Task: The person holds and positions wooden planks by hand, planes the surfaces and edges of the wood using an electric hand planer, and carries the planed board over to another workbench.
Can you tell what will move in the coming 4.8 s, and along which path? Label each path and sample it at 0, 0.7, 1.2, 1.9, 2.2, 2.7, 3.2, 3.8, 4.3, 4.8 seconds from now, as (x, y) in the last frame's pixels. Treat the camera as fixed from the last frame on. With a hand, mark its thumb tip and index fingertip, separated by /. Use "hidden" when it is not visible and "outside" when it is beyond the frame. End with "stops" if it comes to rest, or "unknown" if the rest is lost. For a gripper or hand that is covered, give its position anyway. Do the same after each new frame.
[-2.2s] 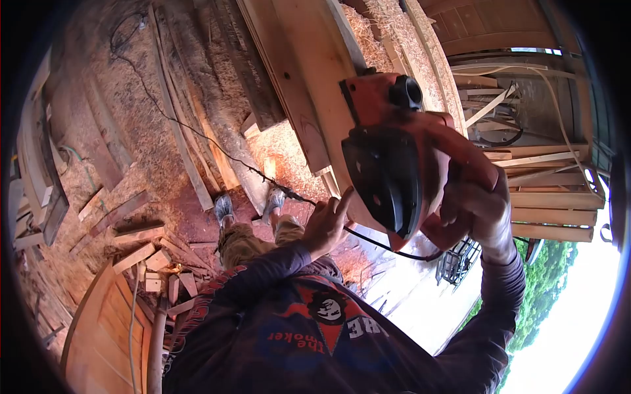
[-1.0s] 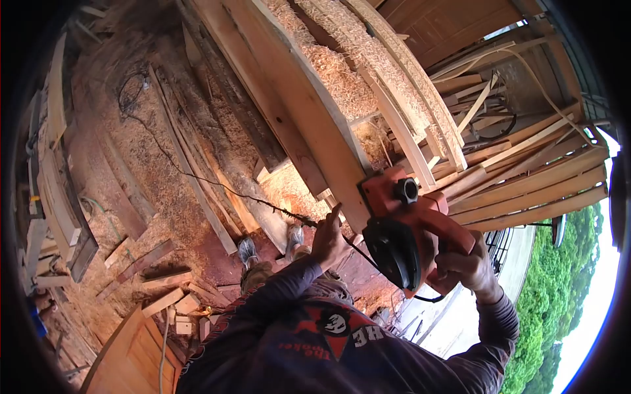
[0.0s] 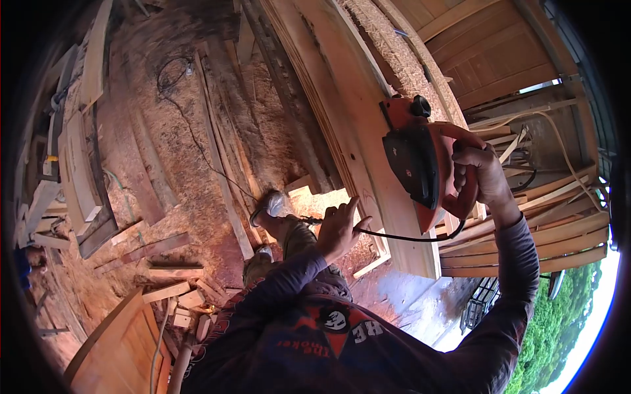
red electric hand planer: (426, 163) (386, 63) (362, 21) outside outside outside outside outside outside hidden
long pale pinkish wooden plank: (353, 98) (331, 53) (321, 40) (310, 26) (325, 52) (326, 38) (312, 14) outside outside hidden
left hand: (367, 223)/(357, 196) (422, 222)/(424, 213) (411, 200)/(409, 196) (393, 126)/(392, 124) (392, 127)/(392, 121) (363, 72)/(361, 71) (348, 47)/(347, 47) outside outside unknown
right hand: (460, 153)/(461, 159) (416, 56)/(414, 62) (383, 9)/(369, 8) outside outside outside outside outside outside unknown

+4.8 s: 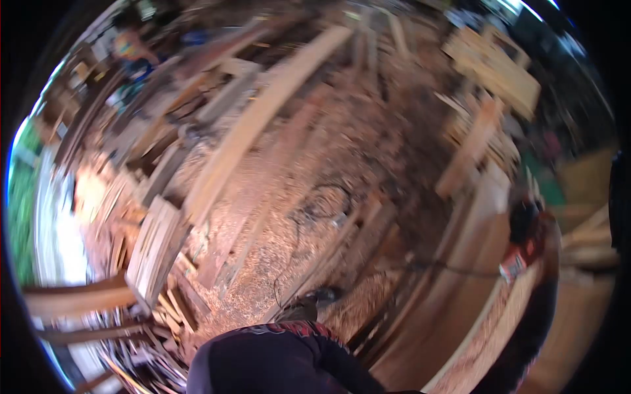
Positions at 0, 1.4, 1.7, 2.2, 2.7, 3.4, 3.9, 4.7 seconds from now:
red electric hand planer: hidden (478, 350) (514, 269) (530, 216) (451, 383) outside outside (452, 381)
long pale pinkish wooden plank: hidden (395, 380) (428, 353) (443, 335) outside outside outside outside

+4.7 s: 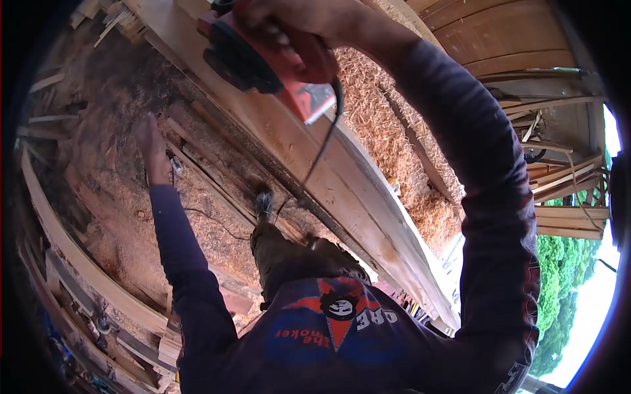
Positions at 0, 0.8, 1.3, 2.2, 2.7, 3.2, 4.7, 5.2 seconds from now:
red electric hand planer: (271, 54) (470, 302) (467, 334) (480, 301) (478, 313) (471, 339) (473, 305) (482, 328)
long pale pinkish wooden plank: (330, 172) (391, 254) (360, 261) (326, 201) (355, 243) (362, 270) (412, 266) (420, 277)
left hand: (152, 110)/(140, 118) (380, 142)/(341, 124) (323, 121)/(319, 118) (313, 113)/(306, 107) (340, 131)/(321, 119) (366, 174)/(357, 173) (411, 219)/(395, 202) (414, 229)/(387, 204)
right hand: (257, 26)/(260, 33) (472, 321)/(473, 316) (474, 348)/(477, 347) (473, 318)/(471, 315) (476, 327)/(476, 324) (475, 352)/(478, 349) (470, 320)/(469, 314) (489, 348)/(490, 340)

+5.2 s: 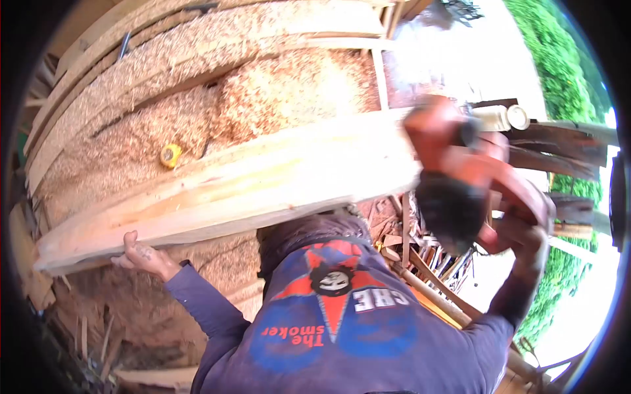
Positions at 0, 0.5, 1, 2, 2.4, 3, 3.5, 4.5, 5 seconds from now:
red electric hand planer: (461, 177) (493, 210) (470, 211) (423, 212) (449, 156) (383, 71) (285, 93) (293, 102) (307, 166)
long pale pinkish wooden plank: (242, 212) (240, 241) (235, 234) (276, 192) (277, 195) (261, 191) (217, 210) (97, 109) (97, 109)
left hand: (131, 232)/(113, 242) (149, 262)/(147, 257) (142, 257)/(152, 256) (206, 174)/(178, 179) (220, 182)/(192, 189) (211, 187)/(185, 202) stops
right hand: (507, 220)/(505, 188) (509, 196)/(508, 190) (450, 180)/(445, 177) (424, 211)/(421, 202) (449, 158)/(446, 152) (399, 79)/(387, 67) (300, 93)/(286, 84) (301, 95)/(300, 80) unknown

